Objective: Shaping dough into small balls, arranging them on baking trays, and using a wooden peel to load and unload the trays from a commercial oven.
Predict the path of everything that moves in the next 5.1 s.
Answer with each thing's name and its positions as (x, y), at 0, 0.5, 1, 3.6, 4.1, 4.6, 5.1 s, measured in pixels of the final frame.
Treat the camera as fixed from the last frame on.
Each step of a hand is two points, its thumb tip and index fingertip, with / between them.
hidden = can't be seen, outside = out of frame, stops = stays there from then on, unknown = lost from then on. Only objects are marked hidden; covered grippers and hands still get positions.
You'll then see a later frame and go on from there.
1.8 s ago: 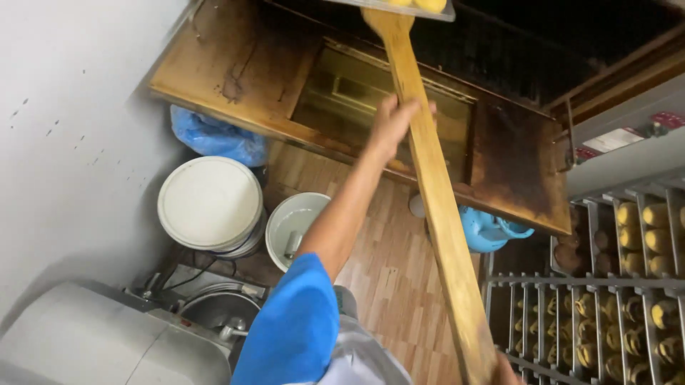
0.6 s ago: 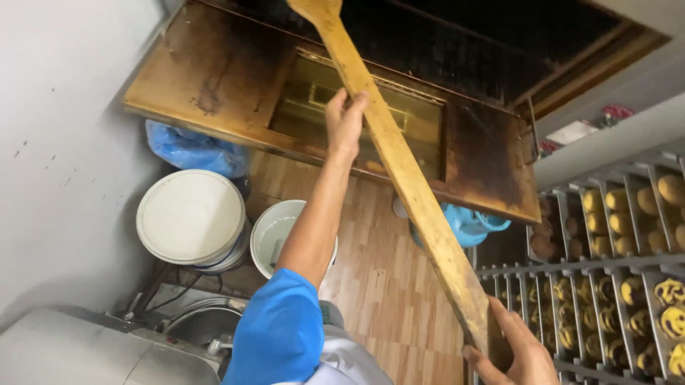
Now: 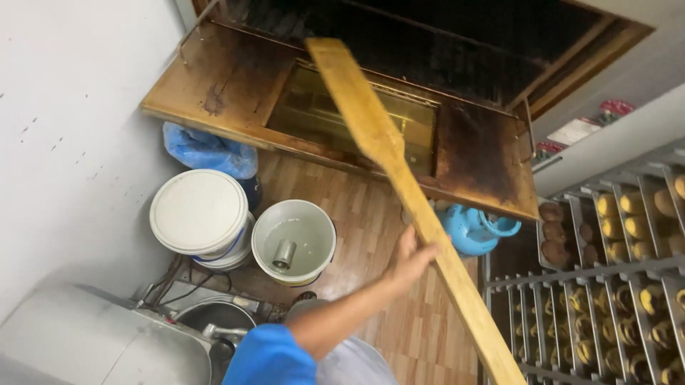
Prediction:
long wooden peel: (426, 222) (423, 136) (419, 16) (524, 174) (530, 195) (515, 209) (550, 215)
metal tray of yellow buns with dark topping: hidden hidden hidden (544, 35) (512, 17) (499, 27) (496, 27)
left hand: (441, 245)/(434, 227) (424, 169)/(428, 174) (382, 192)/(394, 198) (521, 127)/(517, 130) (528, 159)/(528, 162) (517, 187)/(513, 187) (548, 188)/(547, 194)

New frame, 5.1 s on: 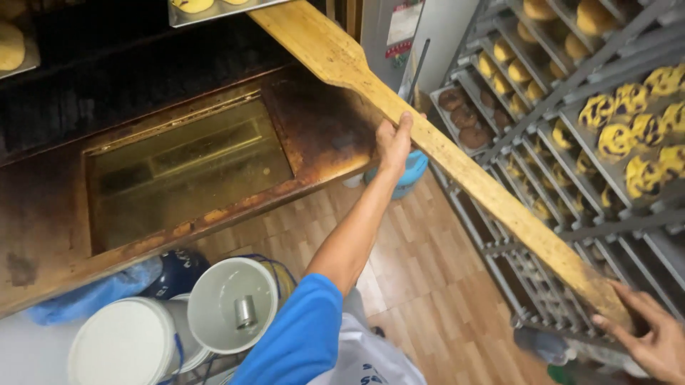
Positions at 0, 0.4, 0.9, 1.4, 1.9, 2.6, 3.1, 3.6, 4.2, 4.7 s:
long wooden peel: (428, 137) (393, 147) (390, 168) (363, 140) (374, 146) (398, 118) (433, 221) (277, 181) (91, 48) (90, 44)
metal tray of yellow buns with dark topping: (216, 7) (222, 2) outside outside outside hidden hidden outside stops
left hand: (408, 115)/(413, 118) (374, 118)/(375, 118) (385, 154)/(387, 151) (341, 103)/(345, 102) (354, 113)/(359, 115) (353, 60)/(361, 73) (451, 250)/(442, 233) (268, 171)/(270, 169) (207, 288)/(229, 275) (192, 274)/(210, 267)
right hand: (596, 318)/(607, 282) (518, 362)/(534, 320) (505, 364)/(523, 332) (462, 349)/(492, 312) (487, 339)/(508, 305) (541, 329)/(572, 274) unknown

